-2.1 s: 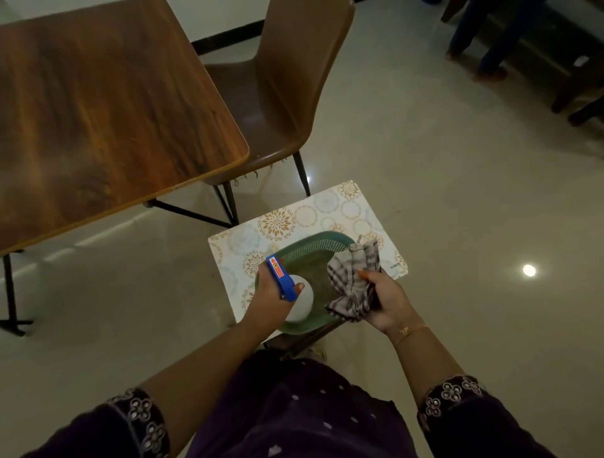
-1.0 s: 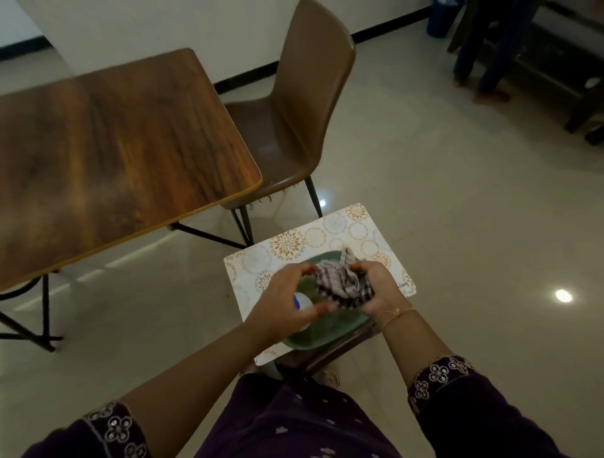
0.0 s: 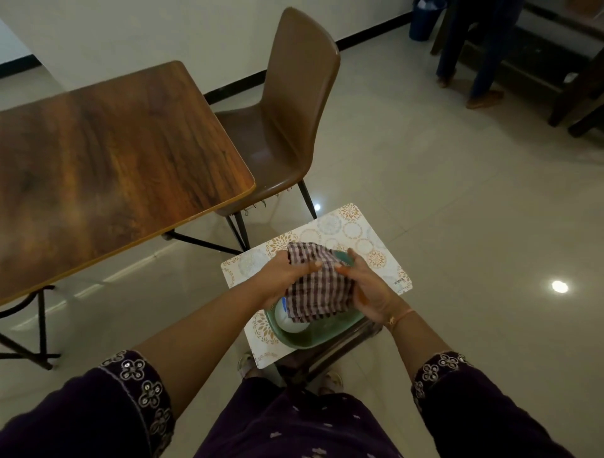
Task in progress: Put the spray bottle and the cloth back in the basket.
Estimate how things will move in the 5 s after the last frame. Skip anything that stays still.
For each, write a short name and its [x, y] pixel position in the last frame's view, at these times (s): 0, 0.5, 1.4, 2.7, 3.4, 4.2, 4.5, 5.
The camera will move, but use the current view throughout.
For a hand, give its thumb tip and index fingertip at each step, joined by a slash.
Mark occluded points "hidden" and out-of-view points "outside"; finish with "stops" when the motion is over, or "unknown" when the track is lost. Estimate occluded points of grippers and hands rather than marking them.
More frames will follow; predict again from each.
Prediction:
white spray bottle with blue nozzle: [289, 319] [289, 319] [289, 319] [289, 319] [295, 311] [306, 306] [300, 306] [301, 304]
checkered cloth: [317, 283] [330, 289] [334, 287] [328, 288] stops
green plastic basket: [319, 312] [319, 312] [319, 312] [325, 303] [333, 308] [341, 302] [332, 299] [327, 293]
white floral placemat: [321, 241] [321, 241] [321, 241] [321, 241] [301, 263] [276, 239] [268, 227] [242, 205]
left hand: [321, 263]/[316, 255] [316, 282]/[316, 272] [320, 278]/[325, 268] [243, 280]/[243, 273] [246, 286]/[228, 293] [221, 254]/[222, 255] [210, 239]/[212, 243] [174, 223]/[176, 220]
right hand: [330, 266]/[337, 248] [347, 291]/[351, 290] [337, 297]/[333, 296] [351, 303]/[381, 308] [341, 320]/[358, 317] [347, 322]/[355, 313] [338, 313]/[351, 311] [363, 298]/[371, 297]

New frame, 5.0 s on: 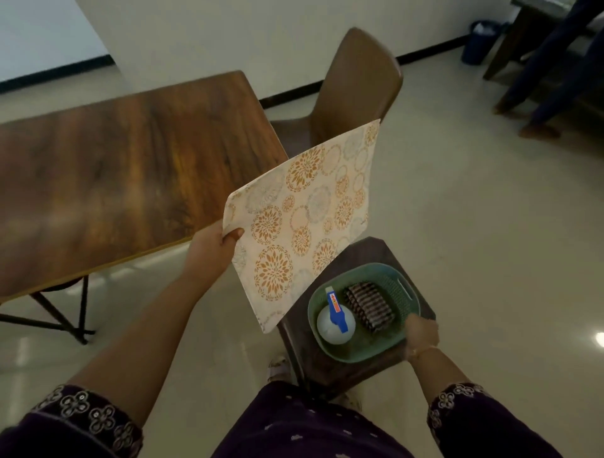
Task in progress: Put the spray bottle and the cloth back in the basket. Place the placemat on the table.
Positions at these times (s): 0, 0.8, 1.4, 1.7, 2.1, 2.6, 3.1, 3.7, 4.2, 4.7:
white floral placemat: [304, 217] [246, 211] [218, 200] [215, 205] [188, 176] [177, 188] [169, 189] [163, 187] [164, 185] [226, 174]
left hand: [237, 226]/[237, 223] [174, 250]/[173, 246] [77, 219]/[113, 222] [111, 195]/[134, 203] [109, 170]/[117, 170] [115, 195]/[109, 189] [107, 190]/[106, 190] [88, 186]/[108, 192] [93, 188]/[106, 194] [59, 192]/[63, 185]
right hand: [407, 324]/[415, 324] [285, 235]/[286, 229] [244, 198]/[241, 188] [237, 176]/[232, 168] [217, 148]/[214, 150] [200, 173]/[214, 162] [192, 172]/[202, 163] [188, 164]/[196, 167] [190, 170]/[189, 174] [231, 146]/[237, 147]

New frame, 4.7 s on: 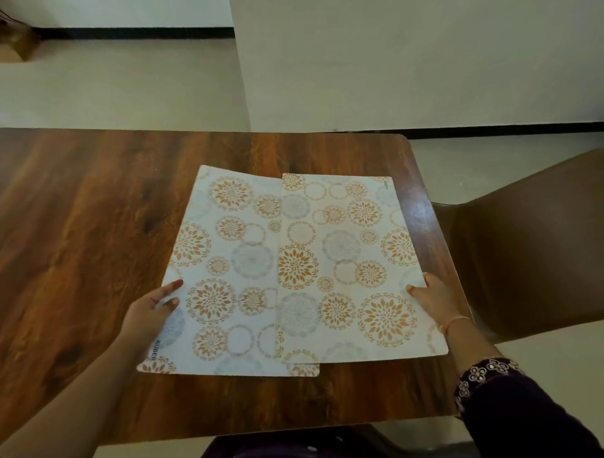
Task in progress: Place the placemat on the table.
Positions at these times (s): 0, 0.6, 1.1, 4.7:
white floral placemat: [349, 264] [352, 265] [356, 267] [371, 232]
white floral placemat: [228, 272] [172, 269] [176, 269] [200, 226]
left hand: [177, 297]/[182, 278] [103, 302]/[90, 290] [105, 298]/[95, 286] [111, 257]/[112, 252]
right hand: [407, 284]/[409, 280] [413, 286]/[426, 280] [409, 282]/[428, 275] [357, 292]/[378, 263]

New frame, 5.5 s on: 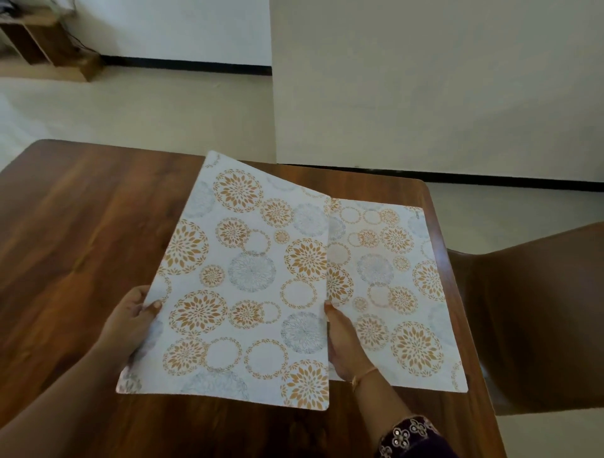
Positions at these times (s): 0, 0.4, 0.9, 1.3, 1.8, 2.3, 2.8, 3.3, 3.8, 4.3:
white floral placemat: [243, 285] [178, 307] [109, 309] [78, 324] outside outside outside outside outside outside
left hand: [161, 298]/[165, 293] [86, 315]/[91, 310] outside/[5, 321] outside outside outside outside outside outside outside
right hand: [323, 303]/[312, 305] [251, 323]/[245, 312] [184, 317]/[178, 305] [154, 320]/[142, 314] [67, 293]/[59, 284] [43, 270]/[58, 261] [47, 271]/[73, 267] [37, 282]/[66, 261] outside/[25, 277] outside/[28, 278]

